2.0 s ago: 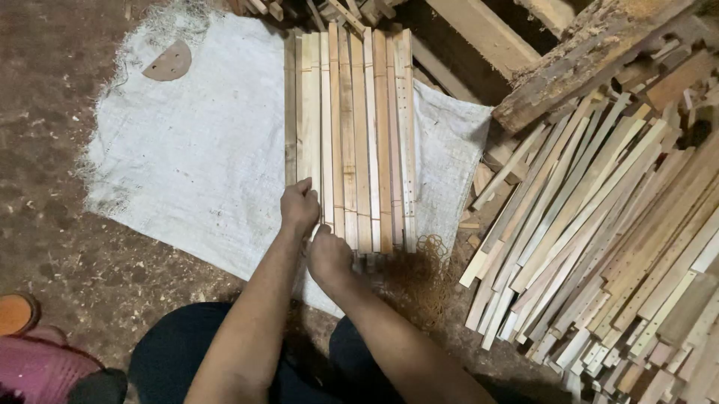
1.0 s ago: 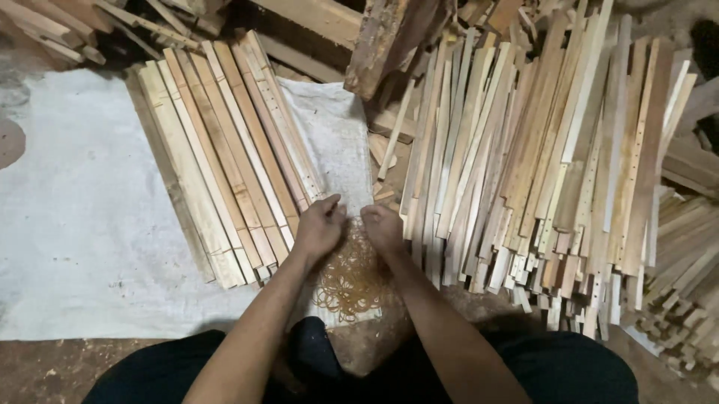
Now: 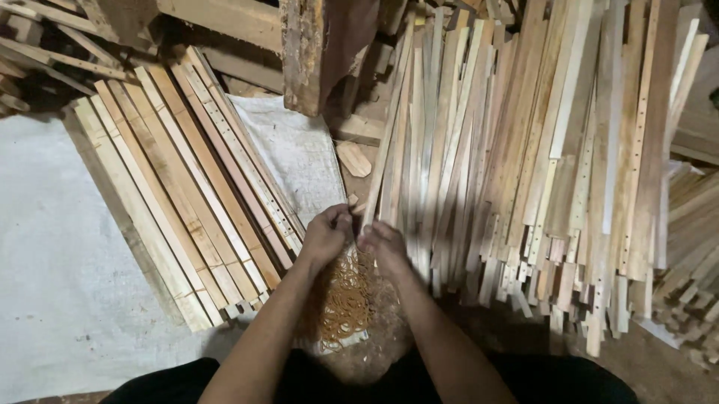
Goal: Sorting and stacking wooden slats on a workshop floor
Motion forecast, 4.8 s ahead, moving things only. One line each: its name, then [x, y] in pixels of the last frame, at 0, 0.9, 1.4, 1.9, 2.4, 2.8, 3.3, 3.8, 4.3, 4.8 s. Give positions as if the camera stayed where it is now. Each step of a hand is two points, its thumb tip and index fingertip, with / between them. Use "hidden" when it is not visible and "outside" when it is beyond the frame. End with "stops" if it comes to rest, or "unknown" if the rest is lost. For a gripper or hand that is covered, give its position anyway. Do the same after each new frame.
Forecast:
pair of pale drilled wooden slats: [384, 144] [365, 181] [370, 187] [379, 200] [346, 185] [330, 202] [302, 237] [291, 255] [292, 272] [291, 282]
orange rubber band: hidden hidden hidden hidden hidden hidden hidden [343, 267] [339, 207] [343, 217]
left hand: [352, 219]/[355, 212] [360, 234]/[361, 227] [359, 223]/[360, 223] [358, 245]/[359, 242] [314, 205]/[310, 168] [336, 202]/[347, 175] [313, 227]/[322, 202] [300, 236]/[311, 190] [315, 242]/[292, 179] [325, 250]/[335, 223]
right hand: [367, 228]/[367, 225] [374, 216]/[388, 215] [373, 251]/[378, 241] [372, 261]/[370, 253] [338, 202]/[340, 188] [329, 239]/[327, 235] [338, 297]/[351, 301] [346, 274]/[345, 266] [359, 207]/[350, 203] [395, 170]/[377, 179]

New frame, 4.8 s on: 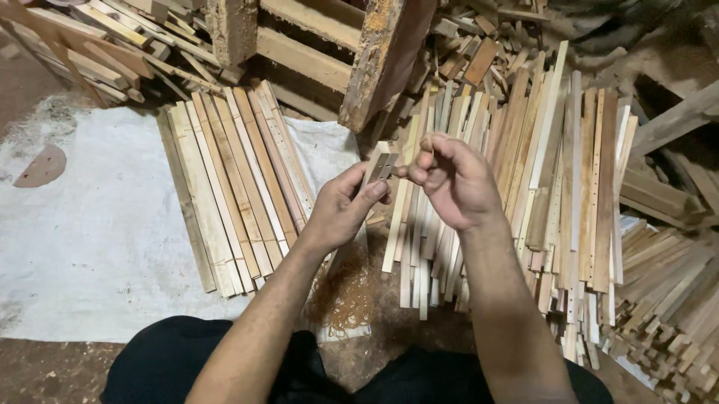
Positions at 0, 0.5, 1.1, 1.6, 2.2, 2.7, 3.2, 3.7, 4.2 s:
pair of pale drilled wooden slats: [359, 204] [355, 197] [374, 217] [338, 187] [456, 155] [359, 193] [342, 192] [345, 189] [351, 193]
orange rubber band: [399, 168] [367, 198] [384, 180] [340, 149] hidden hidden hidden hidden hidden
orange rubber band: hidden hidden hidden hidden hidden hidden hidden [351, 257] [371, 211]
left hand: [384, 188]/[391, 174] [376, 190]/[375, 160] [404, 208]/[414, 199] [354, 158]/[352, 153] [321, 180]/[327, 200] [372, 181]/[379, 168] [355, 173]/[363, 164] [360, 167]/[365, 167] [369, 176]/[364, 149]
right hand: [436, 141]/[425, 145] [376, 226]/[368, 222] [387, 176]/[413, 210] [369, 230]/[367, 220] [425, 155]/[428, 150] [354, 248]/[350, 233] [354, 290]/[354, 293] [358, 256]/[361, 251] [378, 214]/[379, 211]

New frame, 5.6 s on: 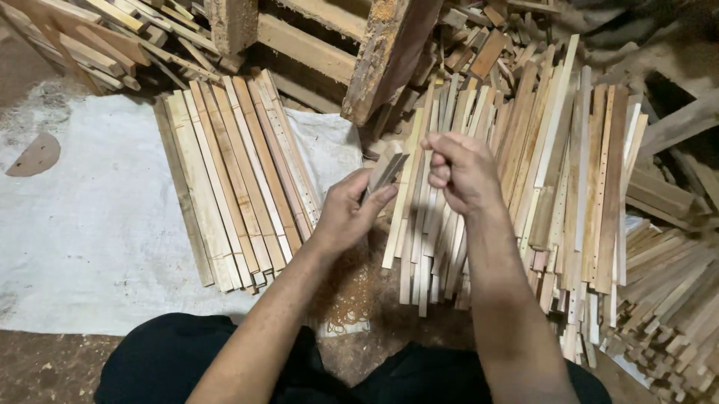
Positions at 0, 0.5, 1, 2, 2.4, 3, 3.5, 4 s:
pair of pale drilled wooden slats: [368, 200] [364, 193] [320, 154] [189, 190] [191, 178] [193, 187] stops
pair of yellowish drilled wooden slats: [404, 189] [404, 189] [404, 189] [404, 189] [404, 189] [404, 189] [404, 189] [425, 177]
orange rubber band: [402, 168] [368, 185] [305, 130] hidden hidden hidden hidden hidden
left hand: [398, 195]/[397, 184] [381, 196]/[375, 148] [307, 134]/[300, 117] [212, 250]/[203, 243] [208, 249]/[202, 238] [287, 224]/[284, 215] [384, 226]/[377, 215] [397, 228]/[392, 224]
right hand: [438, 136]/[430, 142] [388, 204]/[385, 195] [331, 268]/[338, 261] [207, 287]/[218, 278] [212, 285]/[220, 276] [294, 244]/[298, 227] [402, 252]/[408, 251] [401, 251]/[410, 263]

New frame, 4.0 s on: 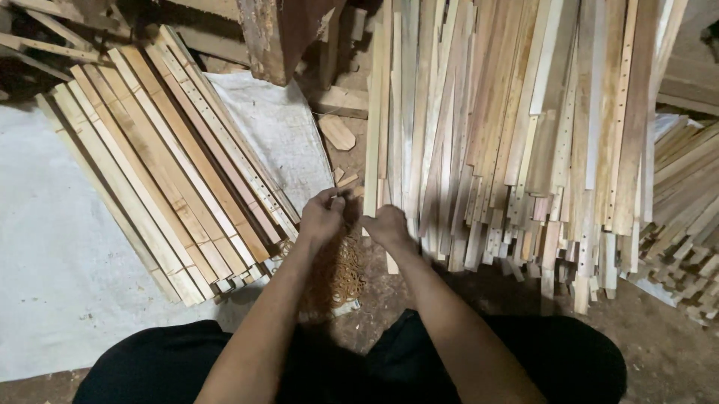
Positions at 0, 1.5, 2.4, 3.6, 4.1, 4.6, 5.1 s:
pair of yellowish drilled wooden slats: [373, 126] [377, 139] [284, 167] [264, 198] [262, 216] [288, 217] [255, 213]
orange rubber band: hidden hidden hidden [290, 177] [280, 184] [208, 183] [310, 205]
left hand: [345, 201]/[343, 194] [376, 197]/[381, 205] [270, 171]/[251, 111] [248, 191]/[245, 152] [251, 216]/[259, 178] [298, 219]/[302, 191] [251, 217]/[244, 170]
right hand: [362, 220]/[376, 231] [363, 267]/[365, 267] [273, 244]/[274, 219] [303, 190]/[300, 186] [288, 180]/[287, 184] [198, 148]/[201, 157] [339, 207]/[339, 223]

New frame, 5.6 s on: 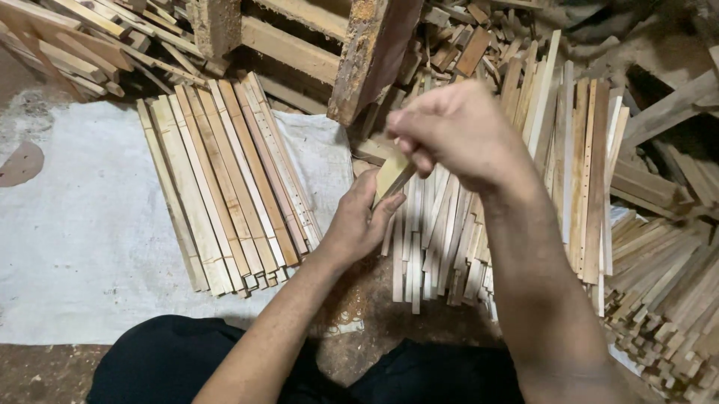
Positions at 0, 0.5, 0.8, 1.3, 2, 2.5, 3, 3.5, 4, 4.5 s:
pair of yellowish drilled wooden slats: [371, 208] [348, 199] [310, 182] [438, 163] [339, 188] [334, 181] [331, 183] [346, 198] stops
orange rubber band: [391, 151] [361, 188] [306, 143] hidden hidden hidden hidden hidden hidden hidden
orange rubber band: hidden hidden hidden hidden hidden hidden [357, 223] [379, 170] [388, 171] [349, 203]
left hand: [400, 197]/[394, 179] [378, 196]/[364, 155] [320, 149]/[309, 134] [304, 178]/[312, 204] [355, 172]/[354, 154] [352, 171]/[350, 153] [342, 168]/[342, 154] [370, 180]/[337, 124] [374, 189]/[377, 167] [375, 186]/[371, 158]
right hand: [399, 116]/[396, 136] [374, 195]/[370, 188] [343, 249]/[335, 257] [413, 166]/[417, 155] [322, 246]/[325, 237] [341, 284]/[341, 284] [362, 229]/[357, 228] [385, 162]/[380, 163] [421, 139]/[406, 142] [360, 222]/[344, 214]

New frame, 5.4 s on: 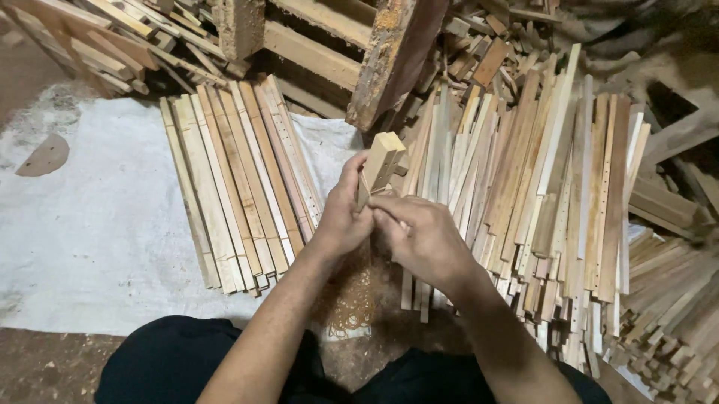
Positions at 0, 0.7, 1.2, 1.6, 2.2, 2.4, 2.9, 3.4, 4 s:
pair of yellowish drilled wooden slats: [362, 200] [328, 169] [262, 201] [214, 197] [208, 182] stops
orange rubber band: [371, 193] [323, 154] [223, 114] [180, 137] [181, 120] [182, 122] hidden hidden hidden
left hand: [376, 205]/[374, 153] [328, 156]/[329, 145] [272, 213]/[268, 204] [222, 238]/[218, 234] [226, 244]/[215, 230] [231, 245]/[216, 235] [347, 245]/[342, 229] [395, 236]/[390, 226] [414, 236]/[412, 231]
right hand: [377, 218]/[362, 207] [323, 265]/[329, 254] [273, 280]/[280, 253] [227, 283]/[235, 256] [225, 289]/[235, 273] [230, 291]/[236, 272] [364, 245]/[366, 235] [433, 255]/[438, 253] [433, 236]/[436, 237]

